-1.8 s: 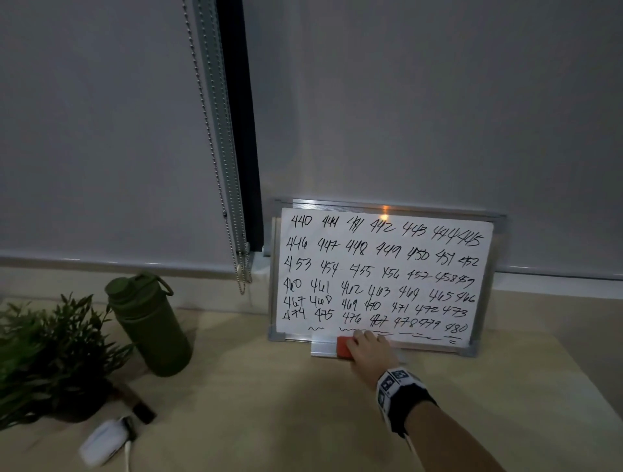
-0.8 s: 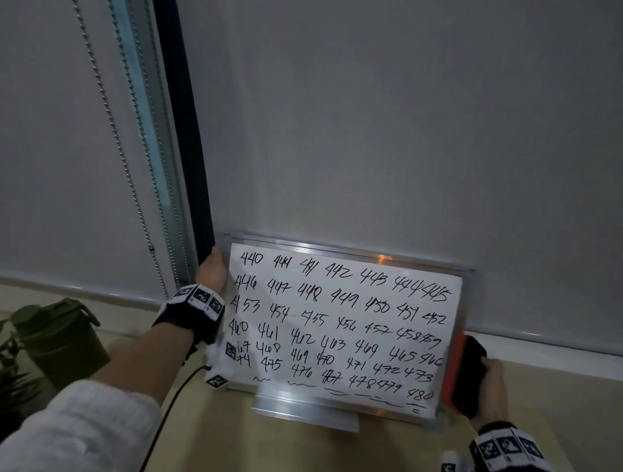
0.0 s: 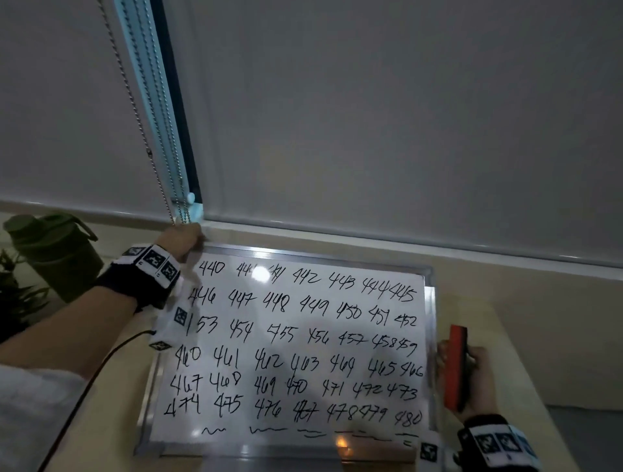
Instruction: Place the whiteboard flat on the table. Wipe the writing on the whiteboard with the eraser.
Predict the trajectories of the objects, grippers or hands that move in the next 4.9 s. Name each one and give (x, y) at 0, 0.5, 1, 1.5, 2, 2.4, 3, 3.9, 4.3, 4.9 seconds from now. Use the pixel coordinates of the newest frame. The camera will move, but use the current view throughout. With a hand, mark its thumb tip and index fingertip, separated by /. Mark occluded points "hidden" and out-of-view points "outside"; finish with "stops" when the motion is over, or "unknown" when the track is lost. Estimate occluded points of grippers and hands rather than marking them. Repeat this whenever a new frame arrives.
small whiteboard with silver frame: (295, 348) (270, 380) (259, 376) (253, 372) (254, 382) (253, 360) (254, 354) (276, 386) stops
red eraser with black felt: (457, 368) (430, 392) (429, 327) (357, 306) (365, 341) (366, 342) (370, 301) (363, 332) stops
left hand: (196, 233)/(197, 240) (299, 271)/(279, 294) (308, 274)/(281, 294) (300, 269)/(277, 291) (305, 276)/(283, 295) (307, 262)/(286, 281) (309, 260)/(292, 270) (308, 289)/(286, 312) (307, 298)/(294, 306) (327, 418)/(320, 365)
right hand: (473, 353)/(443, 347) (436, 366)/(410, 365) (424, 310)/(418, 298) (359, 323)/(355, 280) (366, 360)/(360, 312) (368, 362)/(363, 317) (367, 322)/(370, 279) (360, 355)/(363, 319) stops

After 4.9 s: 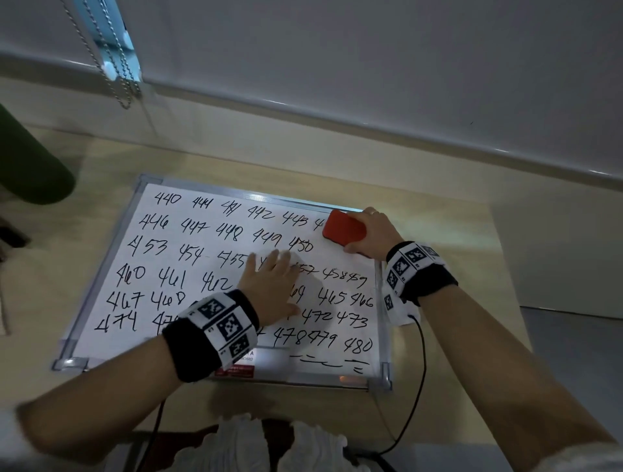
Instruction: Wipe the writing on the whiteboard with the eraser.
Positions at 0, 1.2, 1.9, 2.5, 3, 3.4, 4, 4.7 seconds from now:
red eraser with black felt: (346, 229) (342, 235) (344, 221) (343, 265) (343, 272) (343, 284) (339, 258) (350, 269)
left hand: (302, 306)/(298, 258) (289, 259)/(286, 205) (288, 259)/(282, 197) stops
right hand: (341, 250)/(345, 217) (343, 254)/(339, 219) (341, 241)/(339, 211) (346, 289)/(337, 253) (347, 291)/(336, 257) (346, 305)/(334, 266) (337, 281)/(335, 244) (357, 294)/(340, 253)

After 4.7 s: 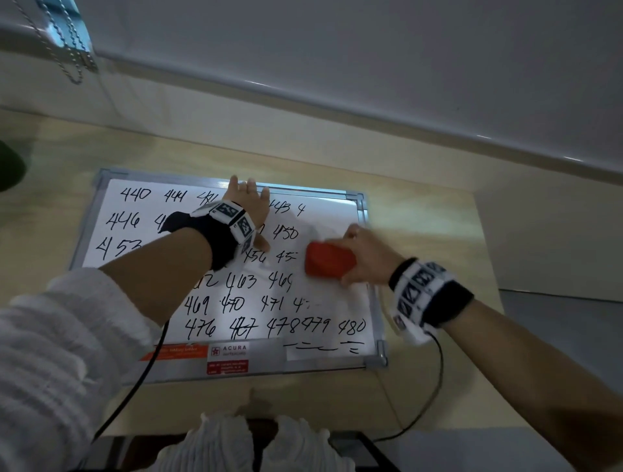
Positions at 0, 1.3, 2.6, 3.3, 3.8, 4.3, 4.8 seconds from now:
red eraser with black felt: (332, 260) (324, 306) (333, 287) (338, 300) (339, 312) (331, 331) (325, 295)
right hand: (339, 285)/(322, 244) (327, 324)/(311, 280) (334, 309)/(323, 266) (340, 328)/(328, 281) (341, 338)/(333, 288) (336, 352)/(320, 304) (326, 316)/(318, 270)

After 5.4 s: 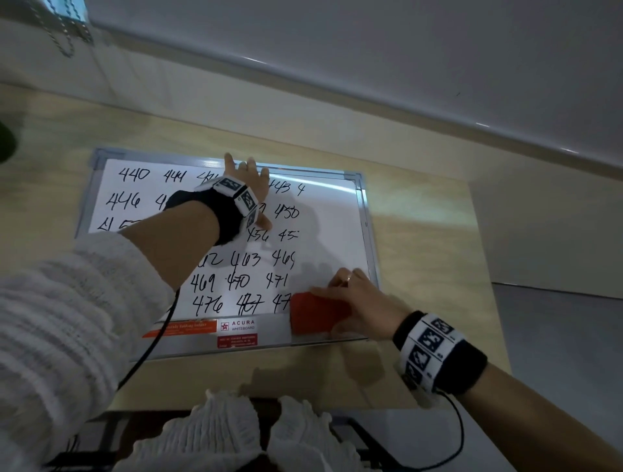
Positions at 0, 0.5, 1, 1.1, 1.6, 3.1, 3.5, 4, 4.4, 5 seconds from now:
red eraser with black felt: (322, 312) (325, 252) (321, 254) (320, 207) (313, 198) (290, 217) (283, 199) (281, 184) (275, 181) (293, 240)
left hand: (272, 229)/(262, 164) (272, 228)/(262, 163) (272, 229)/(262, 164) (273, 228)/(263, 163) (272, 227)/(261, 164) (232, 175)/(233, 163) (224, 225)/(233, 157) (232, 225)/(232, 154) stops
right hand: (329, 326)/(310, 284) (324, 268)/(324, 228) (327, 265)/(315, 226) (322, 223)/(320, 188) (314, 216)/(303, 180) (285, 230)/(278, 197) (277, 212)/(275, 178) (276, 200)/(275, 167) (273, 197)/(265, 164) (293, 253)/(281, 217)

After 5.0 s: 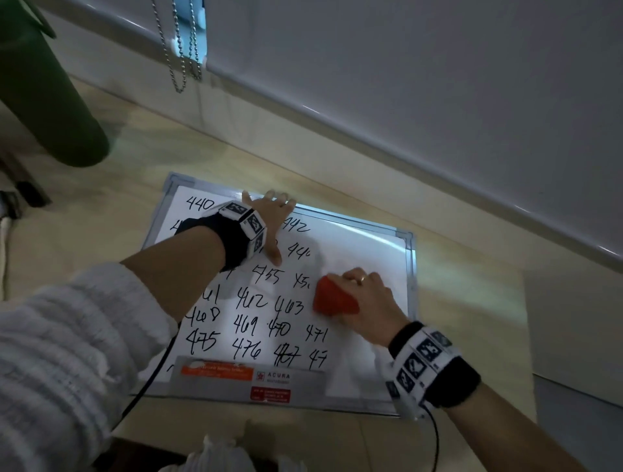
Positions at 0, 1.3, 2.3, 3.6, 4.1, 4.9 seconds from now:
red eraser with black felt: (336, 297) (329, 288) (335, 302) (335, 349) (340, 317) (306, 339)
left hand: (279, 267)/(294, 198) (224, 451)/(236, 387) (252, 365)/(292, 358) (259, 378)/(286, 373) (254, 373)/(282, 374) (264, 377)/(288, 368)
right hand: (333, 311)/(329, 270) (316, 303)/(327, 262) (323, 319)/(330, 274) (329, 371)/(322, 319) (327, 339)/(332, 290) (301, 356)/(294, 308)

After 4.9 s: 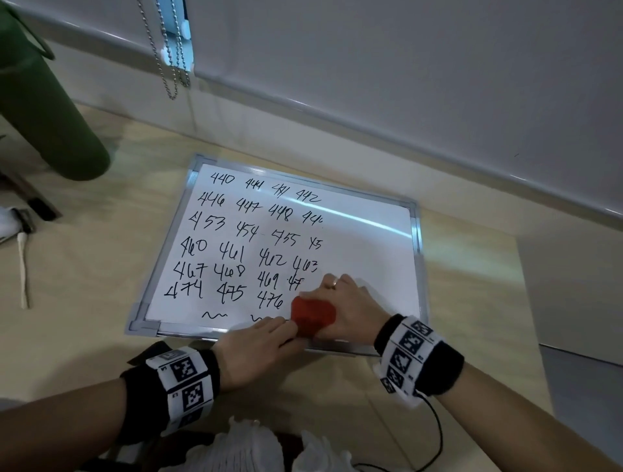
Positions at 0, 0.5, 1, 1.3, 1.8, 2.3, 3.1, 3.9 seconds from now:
red eraser with black felt: (313, 316) (312, 264) (310, 243) (313, 244) (318, 220) (315, 200) (299, 259) (297, 278)
left hand: (277, 353)/(299, 344) (281, 354)/(296, 346) (279, 353)/(297, 342) (282, 354)/(296, 345) (281, 350)/(292, 346) stops
right hand: (310, 332)/(299, 290) (305, 282)/(300, 244) (302, 259)/(304, 222) (311, 256)/(306, 221) (315, 233)/(314, 200) (314, 214)/(311, 183) (298, 271)/(288, 233) (288, 300)/(286, 260)

